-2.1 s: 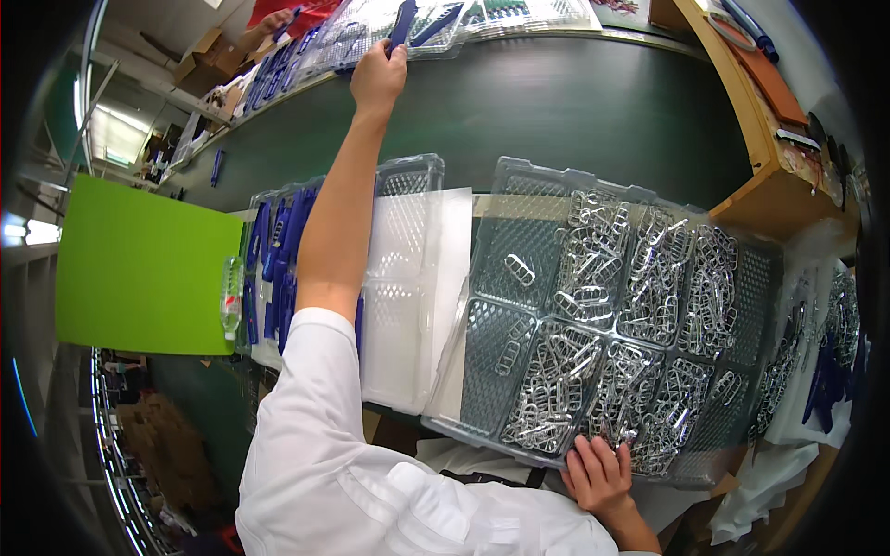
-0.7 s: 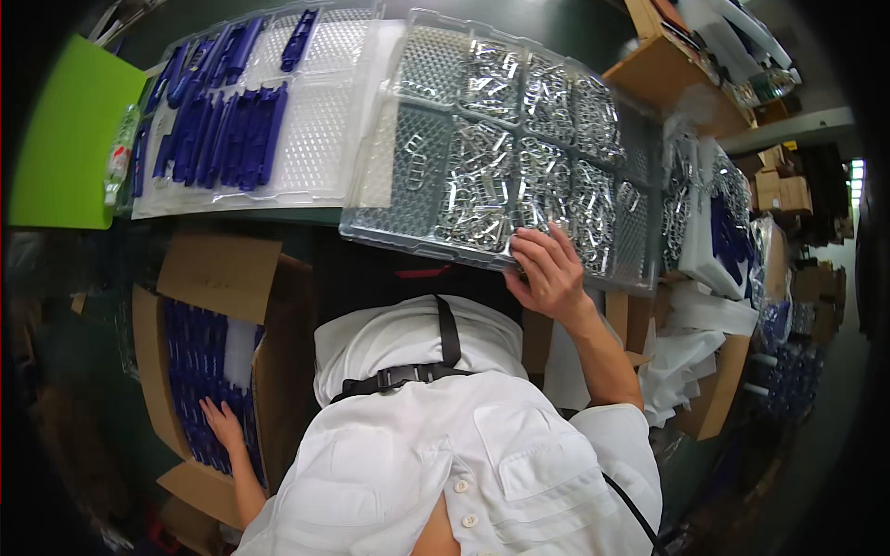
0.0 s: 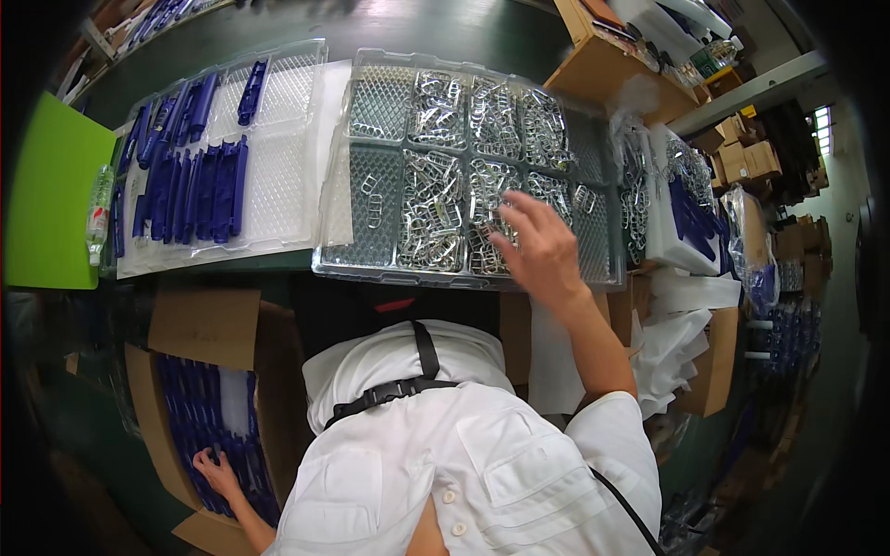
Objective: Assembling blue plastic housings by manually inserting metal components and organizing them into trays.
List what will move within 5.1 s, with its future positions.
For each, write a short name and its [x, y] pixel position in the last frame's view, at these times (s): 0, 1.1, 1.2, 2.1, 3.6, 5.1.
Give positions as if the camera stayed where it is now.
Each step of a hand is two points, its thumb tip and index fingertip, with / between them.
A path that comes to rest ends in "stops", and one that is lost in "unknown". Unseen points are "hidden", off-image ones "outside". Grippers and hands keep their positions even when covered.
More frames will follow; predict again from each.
blue plastic housing: hidden [177, 367] [223, 315] [489, 199] [468, 238] [469, 222]
chrome oval insert: hidden [499, 174] [508, 192] [515, 237] [467, 242] [479, 212]
left hand: [218, 453]/[209, 448] [149, 358]/[180, 321] [188, 301]/[236, 269] [500, 235]/[490, 190] [463, 256]/[472, 249] [458, 269]/[444, 209]
right hand: [494, 239]/[507, 211] [504, 180]/[500, 161] [517, 192]/[510, 173] [524, 260]/[531, 229] [477, 232]/[483, 207] [508, 194]/[483, 156]

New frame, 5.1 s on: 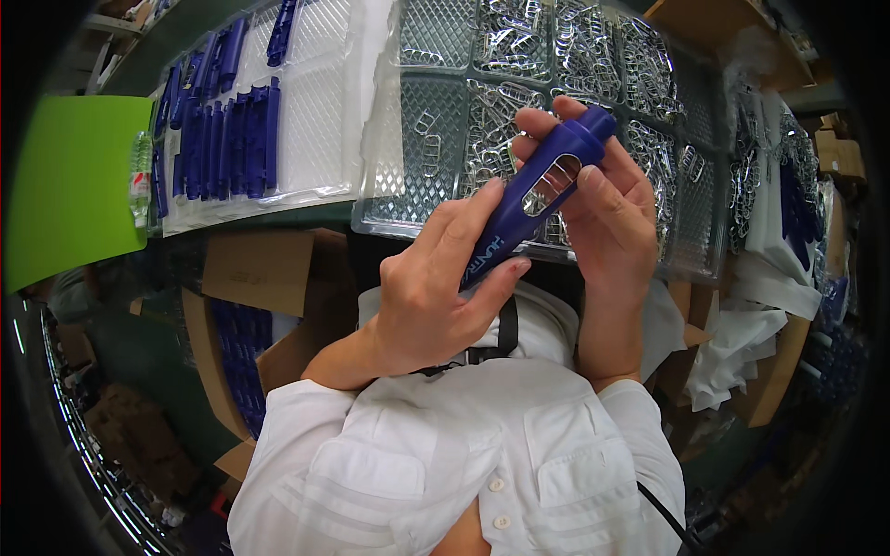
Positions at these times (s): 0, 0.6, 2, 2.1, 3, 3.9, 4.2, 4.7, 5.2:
blue plastic housing: [535, 199] [508, 103] hidden hidden hidden hidden hidden hidden hidden
chrome oval insert: [551, 185] [518, 92] hidden hidden hidden hidden hidden hidden hidden
blue plastic housing: hidden hidden hidden [267, 391] [161, 326] [594, 223] [577, 232] [554, 231] [554, 228]
chrome oval insert: hidden hidden hidden hidden [631, 161] [646, 250] [583, 236] [551, 230] [551, 233]
left hand: [519, 258]/[499, 179] [469, 171]/[456, 99] [220, 370]/[216, 365] [264, 385]/[257, 380] [176, 339]/[162, 320] [573, 250]/[598, 214] [544, 260]/[569, 228] [524, 258]/[550, 235] [543, 245]/[546, 252]
right hand: [592, 166]/[559, 102] [613, 137]/[607, 85] [643, 153]/[642, 139] [646, 134]/[644, 122] [637, 170]/[629, 159] [662, 250]/[686, 230] [613, 224]/[620, 217] [570, 213]/[581, 189] [555, 217]/[583, 187]

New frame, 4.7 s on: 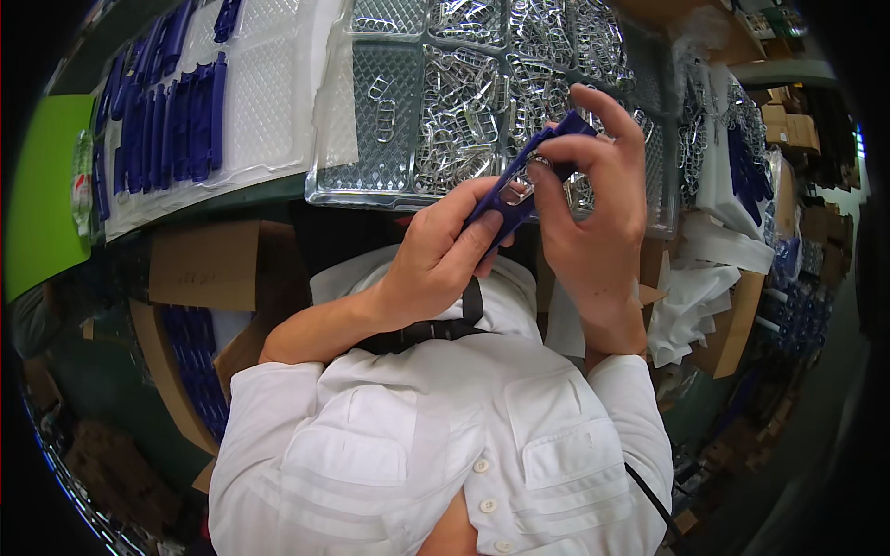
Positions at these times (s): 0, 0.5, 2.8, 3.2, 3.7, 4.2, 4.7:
blue plastic housing: [523, 185] [520, 184] outside outside hidden hidden hidden
chrome oval insert: [523, 182] [518, 189] outside hidden hidden hidden hidden
left hand: [493, 215]/[516, 192] [511, 201]/[512, 209] outside outside unknown
right hand: [540, 165]/[552, 141] [522, 172]/[548, 142] [668, 161]/[670, 133] [662, 103]/[670, 87] [663, 137]/[669, 114] [624, 167]/[629, 142] [616, 155]/[617, 135]

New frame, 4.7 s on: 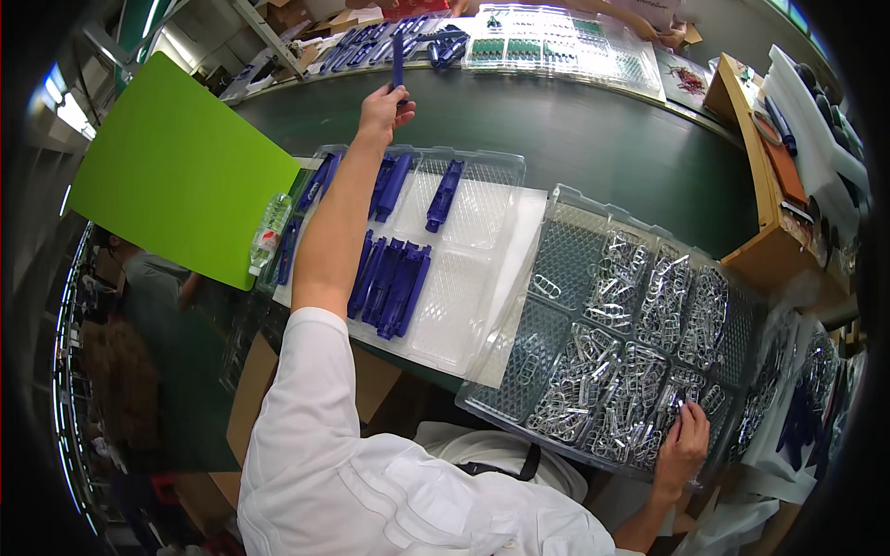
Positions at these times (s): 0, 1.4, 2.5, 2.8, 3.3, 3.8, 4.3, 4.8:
blue plastic housing: hidden hidden hidden [237, 359] [637, 393] [622, 452] [600, 445] [611, 451]
chrome oval insert: hidden [684, 412] [660, 389] [660, 398] [676, 449] [621, 466] [592, 457] [603, 458]
left hand: [402, 86]/[406, 87] [444, 69]/[447, 60] [302, 426]/[292, 416] [244, 381]/[242, 359] [630, 398]/[644, 403] [590, 469]/[616, 449] [572, 467]/[594, 451] [589, 463]/[589, 467]
right hand: [682, 421]/[689, 406] [684, 424]/[691, 416] [661, 396]/[667, 382] [664, 406]/[665, 399] [688, 451]/[701, 443] [639, 466]/[647, 464] [609, 453]/[617, 448] [616, 449]/[619, 437]

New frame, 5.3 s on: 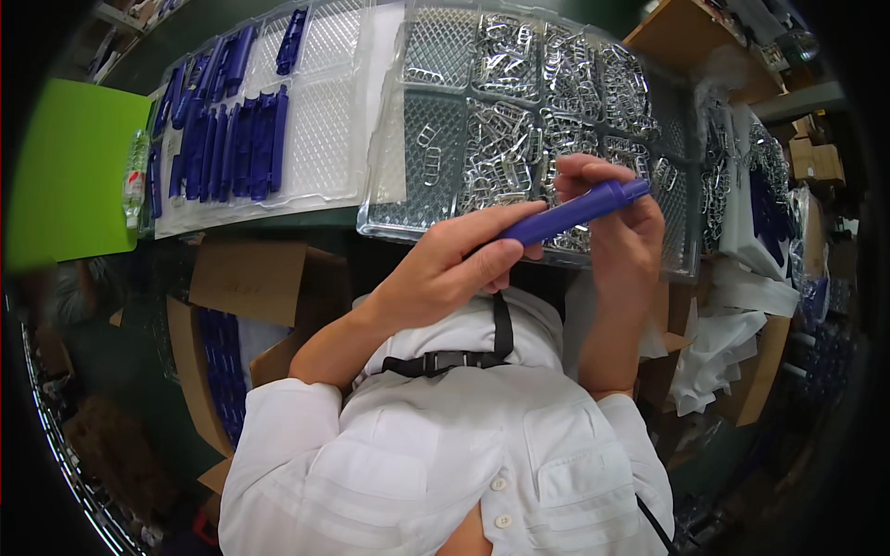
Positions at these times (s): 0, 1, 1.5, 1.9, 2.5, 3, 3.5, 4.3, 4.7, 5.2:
blue plastic housing: [567, 217] [471, 11] [219, 7] stops
chrome oval insert: [546, 150] [472, 5] hidden hidden hidden hidden hidden hidden hidden hidden
blue plastic housing: hidden hidden hidden hidden hidden [367, 228] [563, 265] [539, 262] [542, 256] [553, 249]
chrome oval insert: hidden hidden hidden hidden hidden [602, 202] [570, 262] [541, 259] [545, 254] [551, 251]
left hand: [519, 250]/[537, 213] [459, 43]/[437, 18] [240, 13]/outside [212, 347]/[205, 341] [236, 345]/[229, 341] [319, 221]/[381, 206] [531, 282]/[565, 251] [514, 273]/[543, 254] [520, 267]/[546, 248] [545, 261]/[548, 266]
right hand: [588, 206]/[584, 156] [636, 202]/[635, 151] [651, 207]/[650, 184] [628, 157]/[619, 138] [647, 162]/[649, 141] [619, 194]/[622, 173] [600, 248]/[606, 244] [560, 237]/[574, 235] [574, 234]/[578, 229] [565, 241]/[560, 226]

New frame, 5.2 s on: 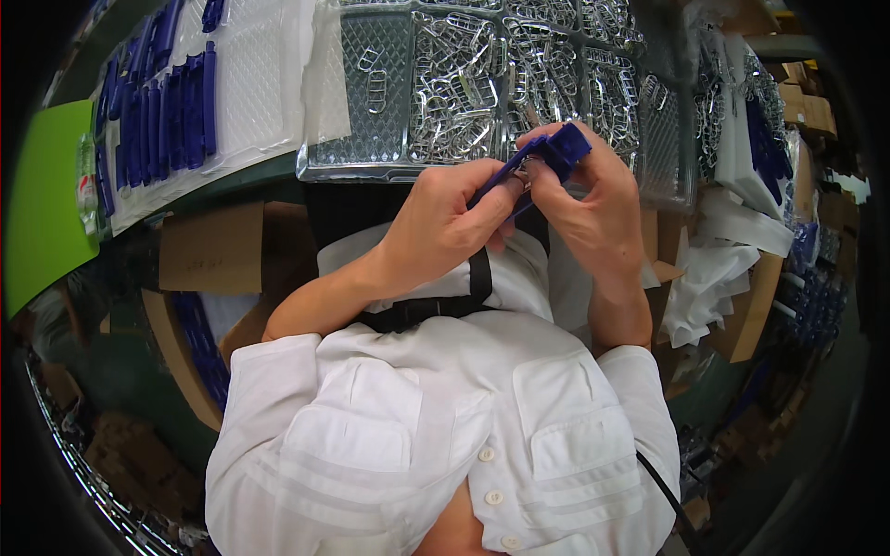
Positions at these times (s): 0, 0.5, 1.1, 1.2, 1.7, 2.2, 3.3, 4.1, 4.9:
blue plastic housing: [524, 172] [505, 157] [515, 178] [514, 179] [504, 144] [516, 170] [519, 177] [527, 154] hidden
chrome oval insert: [523, 175] [505, 161] [504, 155] [504, 154] [503, 149] [513, 176] [531, 172] [543, 147] hidden
left hand: [516, 188]/[521, 193] [499, 171]/[505, 185] [504, 183]/[517, 179] [499, 183]/[515, 176] [498, 153]/[514, 147] [498, 183]/[511, 173] [491, 218]/[480, 133] [486, 209]/[475, 136] unknown
right hand: [539, 163]/[532, 144] [523, 150]/[517, 135] [532, 163]/[515, 135] [528, 164]/[512, 139] [514, 130]/[502, 117] [525, 155]/[504, 128] [566, 169]/[541, 84] [582, 131]/[542, 62] [646, 161]/[640, 108]

